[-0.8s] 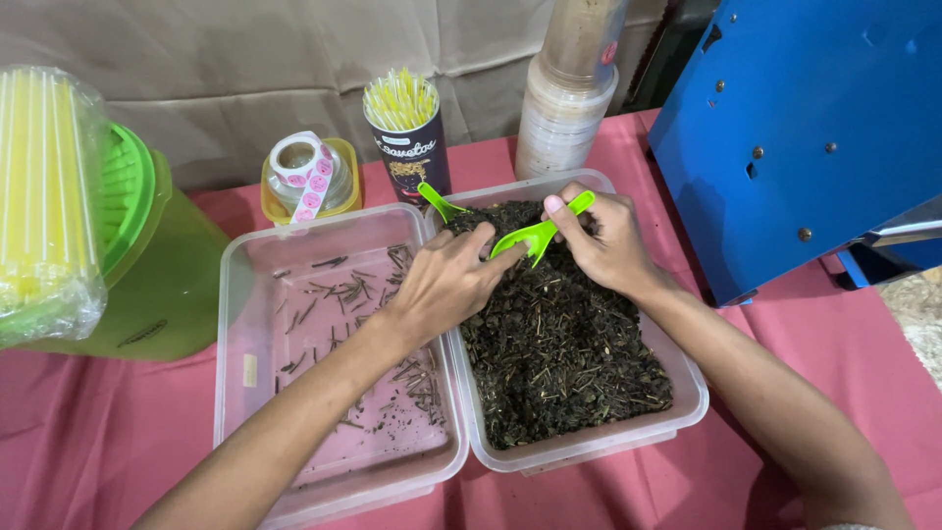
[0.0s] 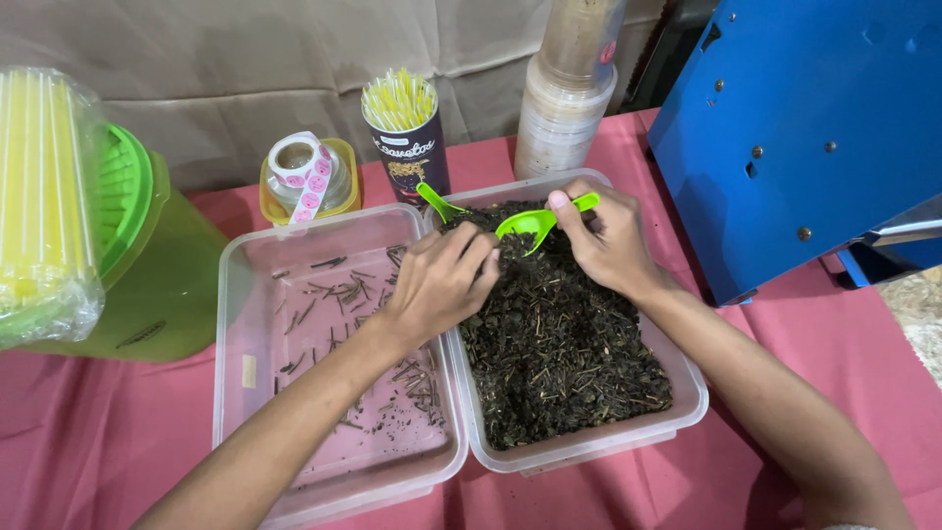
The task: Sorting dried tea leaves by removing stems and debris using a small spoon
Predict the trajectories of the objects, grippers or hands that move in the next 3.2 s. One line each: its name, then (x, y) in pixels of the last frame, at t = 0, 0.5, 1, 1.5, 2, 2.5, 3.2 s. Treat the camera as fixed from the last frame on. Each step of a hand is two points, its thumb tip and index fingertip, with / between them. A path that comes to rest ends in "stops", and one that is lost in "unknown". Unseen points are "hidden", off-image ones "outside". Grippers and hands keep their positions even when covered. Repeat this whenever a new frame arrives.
green plastic spoon: (543, 219) (537, 216) (541, 219) (514, 237) (533, 222) (553, 202) (496, 267)
small dried tea stem: hidden (497, 232) (503, 241) (420, 287) hidden hidden hidden
left hand: (492, 254)/(488, 258) (491, 244)/(487, 245) (489, 256)/(487, 249) (406, 291)/(408, 294) (397, 287)/(400, 278) (453, 284)/(443, 280) (432, 250)/(445, 262)
right hand: (554, 191)/(557, 216) (549, 208)/(545, 218) (556, 197)/(550, 215) (541, 214)/(532, 224) (553, 192)/(548, 213) (562, 178)/(572, 202) (518, 269)/(496, 259)

